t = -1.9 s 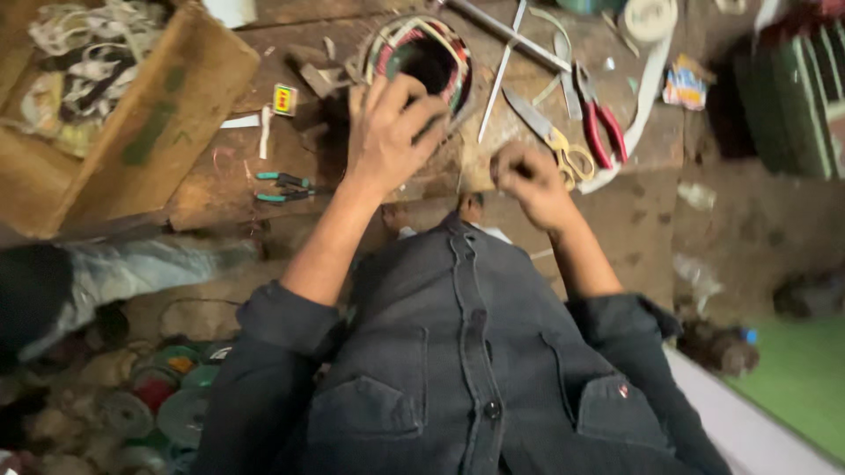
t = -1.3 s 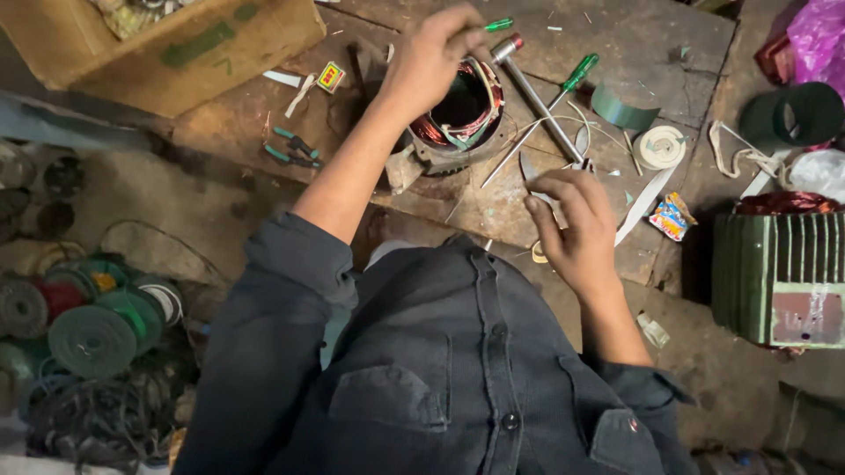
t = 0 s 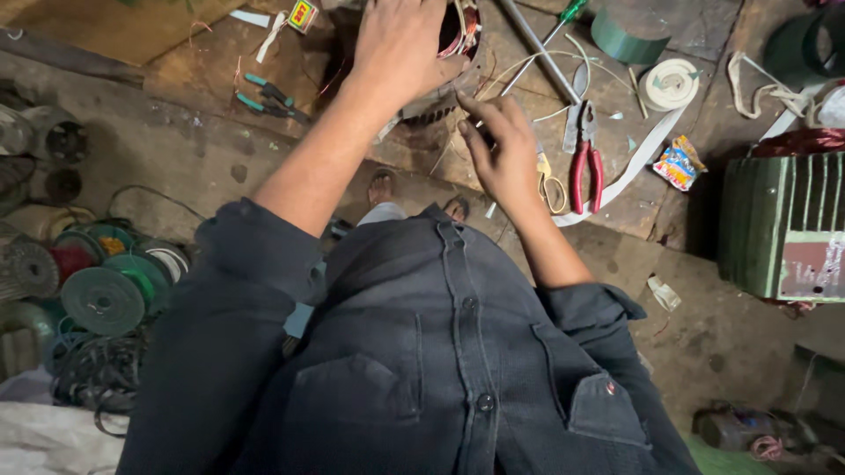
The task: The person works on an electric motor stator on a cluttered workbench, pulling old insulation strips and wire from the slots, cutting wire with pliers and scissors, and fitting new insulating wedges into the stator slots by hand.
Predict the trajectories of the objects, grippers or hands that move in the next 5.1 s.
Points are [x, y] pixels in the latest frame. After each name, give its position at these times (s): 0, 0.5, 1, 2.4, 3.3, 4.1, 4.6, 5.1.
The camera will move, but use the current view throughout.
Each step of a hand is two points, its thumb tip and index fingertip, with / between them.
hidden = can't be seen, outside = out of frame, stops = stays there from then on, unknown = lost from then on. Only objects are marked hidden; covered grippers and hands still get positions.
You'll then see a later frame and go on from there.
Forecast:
brass-handled scissors: [545, 172] [545, 172] [545, 172] [545, 172] [545, 172] [567, 183] [606, 159] [603, 149]
cream insulation sleeve: [522, 63] [551, 117] [507, 76] [468, 67] hidden [622, 129] hidden hidden
right hand: [464, 128]/[468, 104] [484, 147]/[486, 136] [541, 92]/[536, 76] [505, 137]/[501, 114] [535, 202]/[546, 188] [547, 216]/[542, 230] [574, 194]/[568, 186] [607, 188]/[588, 185]

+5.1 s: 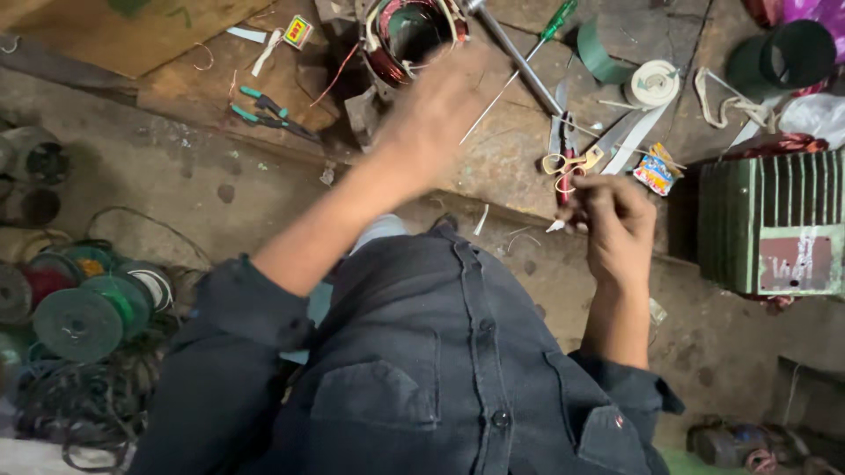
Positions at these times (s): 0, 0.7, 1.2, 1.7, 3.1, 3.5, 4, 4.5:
cream insulation sleeve: hidden [438, 22] [568, 153] hidden [769, 408] [671, 380] [649, 265] [628, 181]
left hand: [471, 114]/[505, 91] outside outside [441, 18]/outside [559, 273]/[619, 268] [550, 249]/[579, 244] [519, 186]/[534, 158] [489, 99]/[504, 94]
right hand: [592, 188]/[575, 186] outside [560, 126]/[541, 136] unknown

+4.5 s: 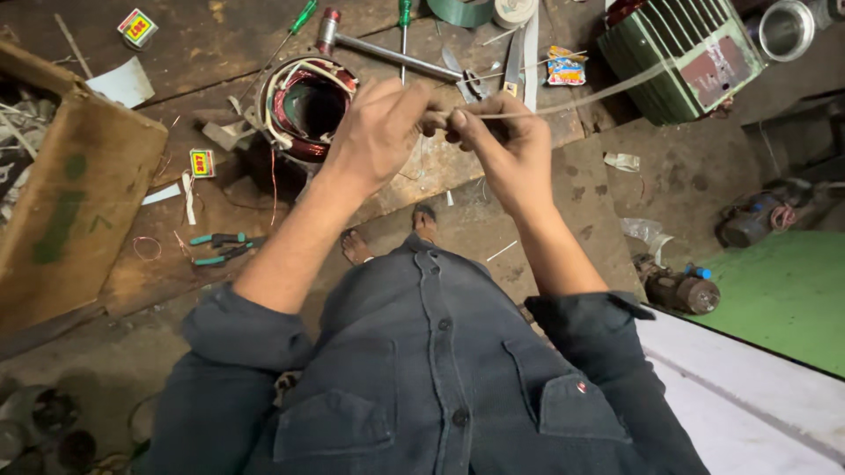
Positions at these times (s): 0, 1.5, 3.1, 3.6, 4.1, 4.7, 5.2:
brass-handled scissors: [511, 79] [511, 79] [511, 79] [511, 79] [511, 79] [511, 79] [491, 93]
cream insulation sleeve: [568, 106] [517, 74] hidden hidden hidden hidden hidden
short cream insulation sleeve: [528, 67] [528, 67] [528, 67] [586, 74] [503, 109] [377, 164] [451, 166]
left hand: [414, 113]/[426, 103] [381, 97]/[397, 78] unknown
right hand: [462, 117]/[464, 115] [444, 78]/[446, 84] [535, 89]/[536, 71] [526, 40]/[525, 27] [493, 125]/[492, 116] [406, 178]/[405, 167] [457, 149]/[456, 126]

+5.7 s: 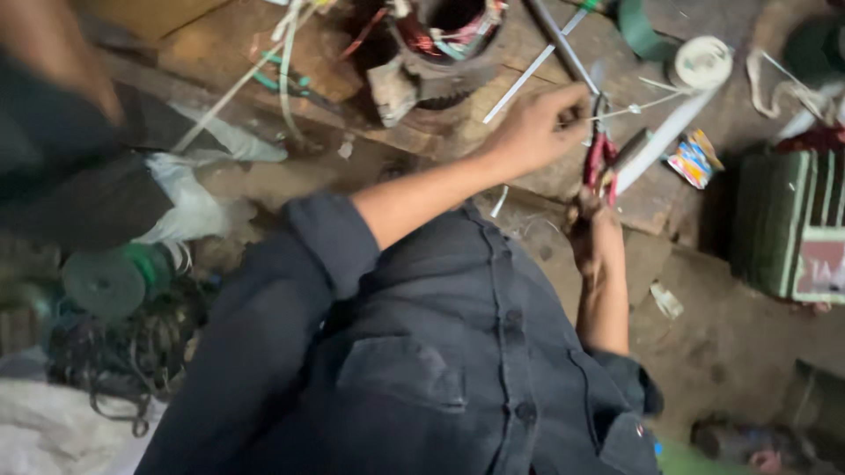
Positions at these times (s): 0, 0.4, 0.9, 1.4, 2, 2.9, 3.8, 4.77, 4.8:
brass-handled scissors: [611, 172] [570, 177] [588, 109] [552, 140] stops
short cream insulation sleeve: [634, 108] [641, 124] [650, 144] [659, 163] [620, 175] [537, 130] [531, 144] [548, 155] [559, 161]
left hand: [589, 121]/[585, 107] [584, 136]/[586, 116] [571, 223]/[591, 221] [464, 75]/[481, 58] outside [377, 151]/[372, 147] [378, 159]/[375, 158] [385, 149]/[387, 135] [382, 145]/[385, 132]
right hand: [583, 180]/[576, 187] [551, 219]/[543, 230] [591, 184]/[566, 186] [627, 195]/[600, 195] [550, 190]/[551, 178] [476, 148]/[494, 141] [458, 162]/[478, 161] [461, 185]/[469, 180] [479, 189]/[486, 184]

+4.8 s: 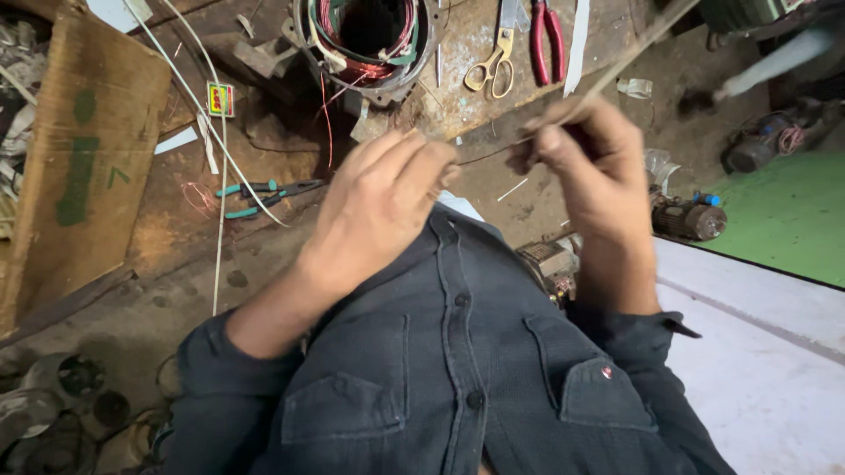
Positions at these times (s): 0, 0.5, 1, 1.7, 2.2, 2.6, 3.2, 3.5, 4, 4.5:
short cream insulation sleeve: [621, 63] [592, 97] [615, 92] [727, 327] hidden hidden hidden hidden hidden hidden
long cream insulation sleeve: [224, 158] [224, 158] [224, 158] [224, 158] [224, 158] [224, 158] [220, 277] [261, 259] [311, 252] [275, 148]
thick white insulation sleeve: [198, 106] [198, 106] [198, 106] [198, 106] [198, 106] [198, 106] [198, 106] [198, 106] [325, 125] [270, 140]
left hand: [449, 174]/[444, 161] [460, 173]/[457, 151] [473, 179]/[458, 149] [574, 242]/[597, 246] [450, 106]/[463, 90] [248, 124]/[231, 115] [209, 166]/[180, 155] [245, 161]/[210, 157] [256, 168]/[247, 172] [254, 170]/[250, 179]
right hand: [547, 138]/[544, 129] [505, 158]/[509, 145] [518, 144]/[532, 139] [722, 297]/[702, 263] [817, 263]/[776, 252] [618, 125]/[622, 98] [554, 122]/[546, 89] [547, 131]/[535, 101] [539, 136]/[527, 109] [489, 149]/[488, 130]

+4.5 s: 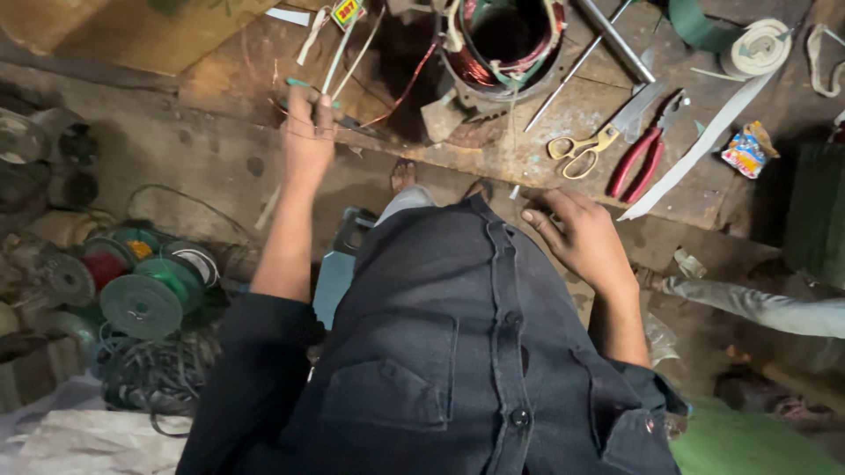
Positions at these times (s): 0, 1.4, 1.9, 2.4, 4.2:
long cream insulation sleeve: [346, 73] hidden hidden [808, 105] [694, 122]
thick white insulation sleeve: [338, 55] outside outside outside hidden
left hand: [328, 88]/[319, 92] [303, 50]/[305, 51] [286, 55]/[295, 59] [268, 102]/[280, 104] unknown

